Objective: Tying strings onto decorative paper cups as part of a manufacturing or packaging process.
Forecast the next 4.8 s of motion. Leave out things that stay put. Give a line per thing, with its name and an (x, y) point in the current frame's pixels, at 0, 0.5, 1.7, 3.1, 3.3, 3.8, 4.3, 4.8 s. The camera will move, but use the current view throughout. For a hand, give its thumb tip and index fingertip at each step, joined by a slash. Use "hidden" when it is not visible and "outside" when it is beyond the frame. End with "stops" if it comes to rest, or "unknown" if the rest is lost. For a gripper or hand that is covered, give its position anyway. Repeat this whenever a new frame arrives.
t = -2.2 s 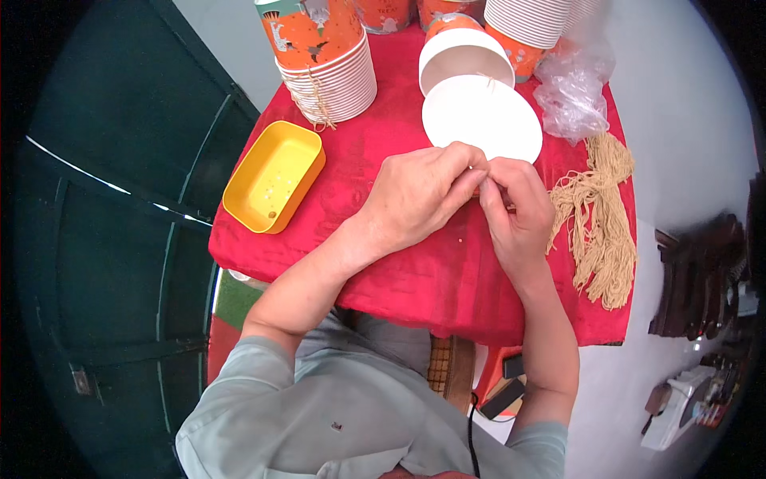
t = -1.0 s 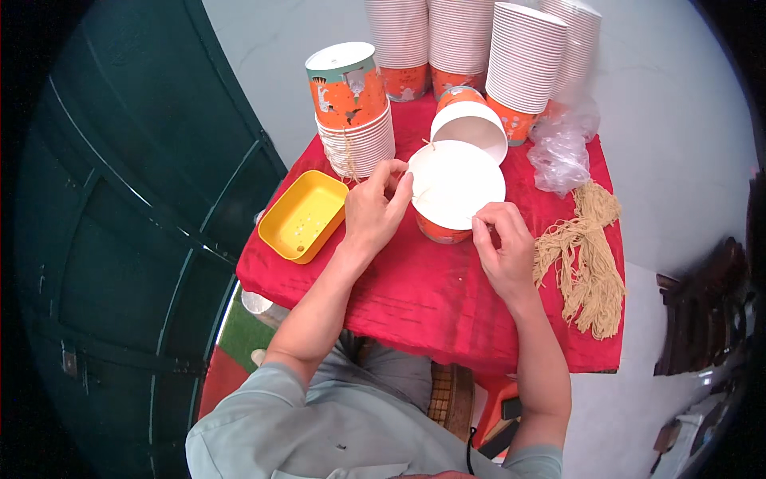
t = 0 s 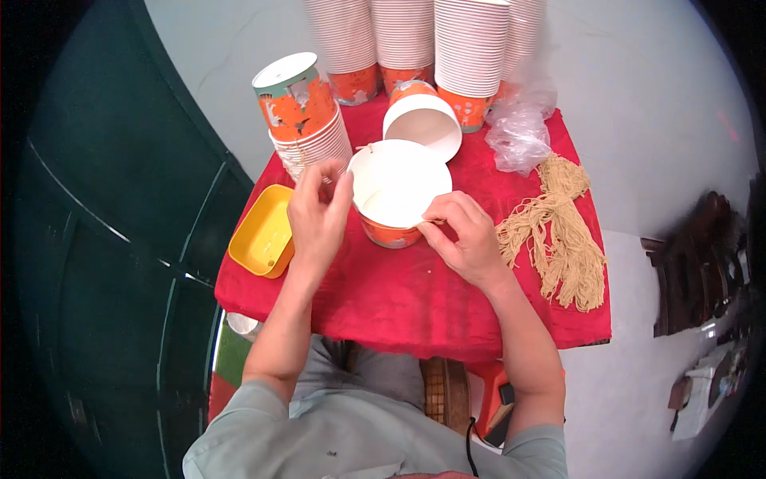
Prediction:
orange patterned paper cup: (399, 192) (405, 187) (422, 169) (317, 148) (226, 70) (269, 62) (292, 80) (296, 89)
short tan string: (367, 198) (358, 163) hidden hidden hidden hidden hidden hidden
left hand: (349, 178)/(343, 168) (360, 161)/(359, 158) (374, 173)/(372, 165) (259, 161)/(290, 134) (195, 77)/(184, 66) (264, 58)/(228, 49) (280, 79)/(265, 61) (289, 93)/(271, 67)
right hand: (423, 227)/(431, 218) (442, 213)/(455, 190) (462, 198)/(474, 164) (440, 207)/(448, 180) (425, 219)/(429, 191) (424, 226)/(422, 207) stops

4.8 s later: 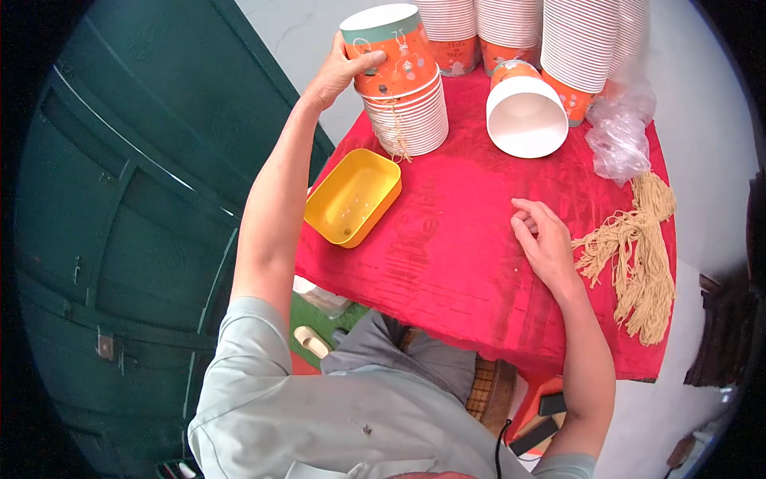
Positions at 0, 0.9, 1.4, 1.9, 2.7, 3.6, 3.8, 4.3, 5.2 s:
orange patterned paper cup: (390, 53) (392, 59) (396, 72) (399, 79) (404, 77) (418, 99) (416, 97) (410, 74) (399, 64)
left hand: (385, 56)/(361, 27) (376, 50)/(362, 27) (380, 49)/(369, 27) (386, 57)/(376, 28) (384, 56)/(377, 39) (405, 117)/(385, 71) (401, 111)/(384, 69) (402, 107)/(382, 71) (377, 98)/(365, 75)
right hand: (516, 222)/(516, 203) (516, 224)/(515, 206) (520, 222)/(517, 206) (521, 221)/(520, 206) (520, 217)/(520, 195) (439, 107)/(460, 75) (436, 104)/(457, 71) (438, 100)/(456, 74) (508, 91)/(515, 68)

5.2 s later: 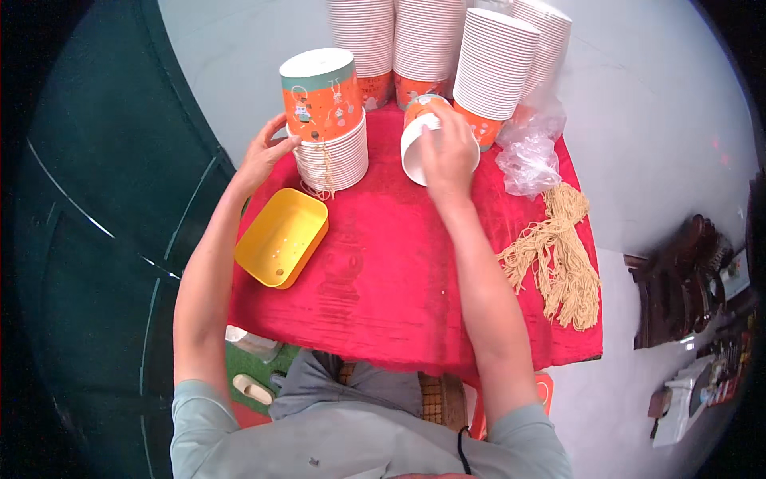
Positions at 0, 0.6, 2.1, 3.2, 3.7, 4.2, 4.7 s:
orange patterned paper cup: (421, 153) (428, 152) (422, 234) (418, 233) (419, 234) (407, 227) (404, 220)
short tan string: hidden hidden hidden (526, 238) (522, 224) (473, 206) (470, 253)
left hand: (298, 139)/(286, 114) (399, 192)/(377, 157) (405, 196)/(431, 185) (404, 181)/(419, 172) (404, 186)/(421, 173) (379, 190)/(403, 166) (414, 243)/(426, 211)
right hand: (425, 129)/(433, 106) (466, 154)/(472, 149) (457, 196)/(445, 197) (530, 227)/(531, 226) (525, 206)/(526, 202) (499, 202)/(495, 192) (481, 253)/(471, 250)

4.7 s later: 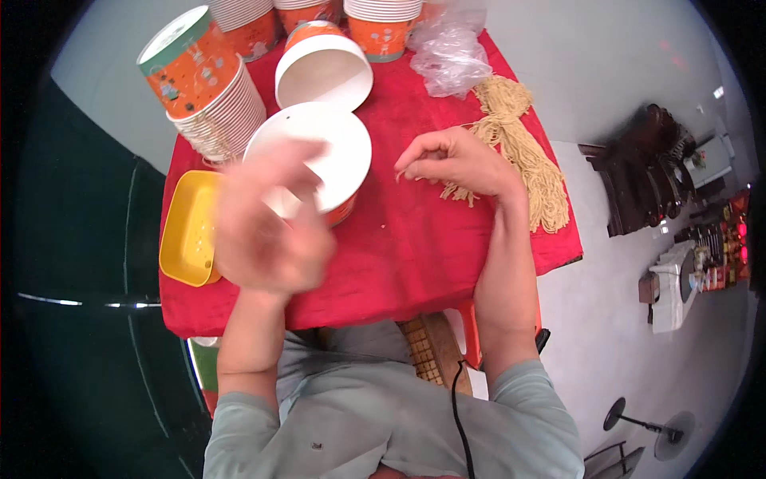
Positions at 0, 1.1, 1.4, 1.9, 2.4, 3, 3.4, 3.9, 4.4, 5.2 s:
orange patterned paper cup: (318, 156) (318, 156) (318, 156) (318, 156) (318, 156) (318, 156) (318, 156) (318, 156) (318, 156) (307, 140)
short tan string: (400, 175) (404, 166) (406, 174) (374, 188) (373, 194) (359, 218) (364, 214) (359, 221) (361, 224) (361, 153)
left hand: (304, 190)/(293, 146) (408, 185)/(398, 168) (409, 193)/(414, 203) (358, 210)/(364, 210) (335, 225)/(340, 225) (344, 228)/(343, 214) (358, 226)/(360, 214) (354, 232)/(348, 228) (358, 234)/(354, 228) (333, 181)/(328, 167)
right hand: (412, 171)/(401, 171) (421, 155)/(410, 144) (419, 158)/(404, 153) (391, 173)/(378, 164) (400, 169)/(401, 163) (378, 217)/(367, 207) (371, 216)/(358, 208) (363, 221)/(363, 221) (368, 223)/(370, 221) (377, 154)/(372, 154)

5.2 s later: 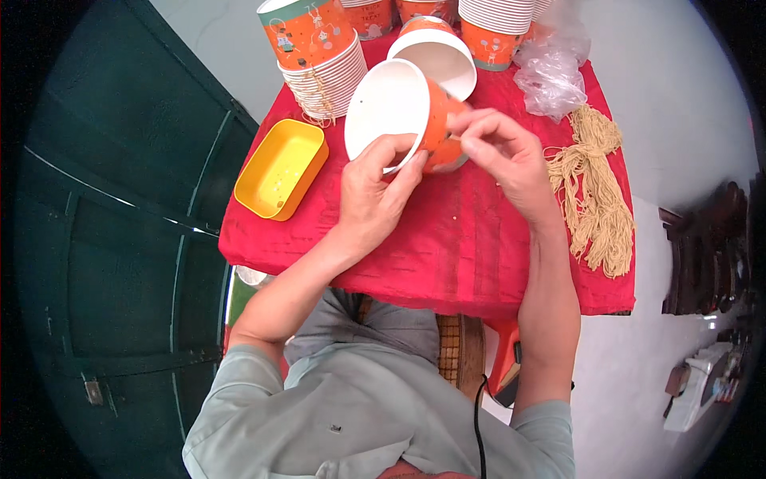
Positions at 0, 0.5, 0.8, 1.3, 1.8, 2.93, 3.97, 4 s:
orange patterned paper cup: (407, 116) (419, 99) (415, 104) (421, 102) (421, 101) (425, 111) (441, 120) (442, 119)
short tan string: (454, 138) (433, 137) (429, 147) (436, 150) (438, 147) (449, 172) (442, 161) (441, 160)
left hand: (422, 157)/(421, 143) (435, 153)/(438, 142) (427, 161)/(428, 155) (427, 156)/(427, 146) (426, 156)/(423, 130) (432, 157)/(439, 145) (428, 155)/(431, 160) (428, 155)/(431, 161)
right hand: (467, 141)/(463, 141) (445, 144)/(451, 137) (439, 150)/(443, 144) (447, 156)/(453, 152) (448, 154)/(455, 153) (449, 157)/(455, 153) (448, 179)/(448, 182) (446, 181)/(447, 184)

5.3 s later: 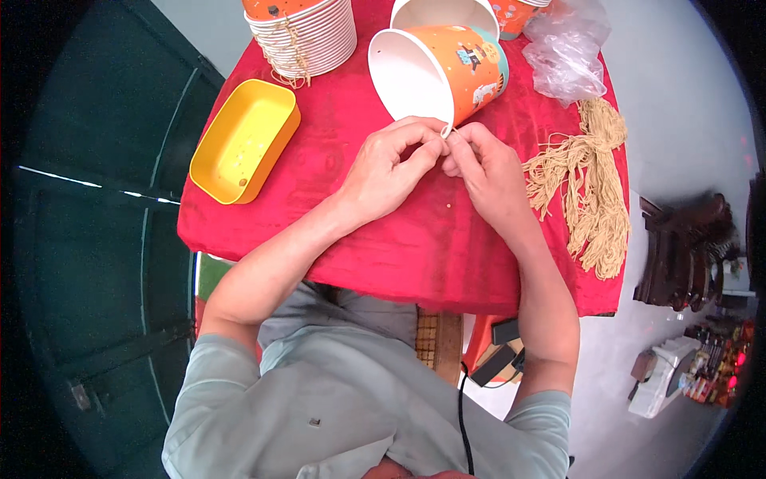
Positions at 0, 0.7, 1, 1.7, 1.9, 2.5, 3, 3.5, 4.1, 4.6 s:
orange patterned paper cup: (437, 75) (430, 66) (435, 67) (444, 77) (460, 80) (450, 77) stops
short tan string: (445, 135) (479, 128) (473, 143) (474, 148) (478, 146) (469, 161) (469, 163) (469, 163) (469, 161) (475, 145)
left hand: (435, 146)/(436, 152) (472, 128)/(477, 140) (473, 130)/(477, 139) (477, 128)/(484, 107) (477, 131)/(479, 127) (468, 134)/(462, 136) (466, 147)/(459, 144) (471, 137)/(460, 144) (476, 133)/(471, 142) (476, 135)/(474, 144)
right hand: (454, 135)/(450, 148) (477, 139)/(485, 150) (468, 153)/(475, 160) (480, 155)/(487, 158) (476, 156)/(486, 156) (482, 145)/(493, 146) (482, 141)/(494, 131) (480, 142)/(495, 123) (476, 151)/(505, 103) (469, 155)/(507, 106)

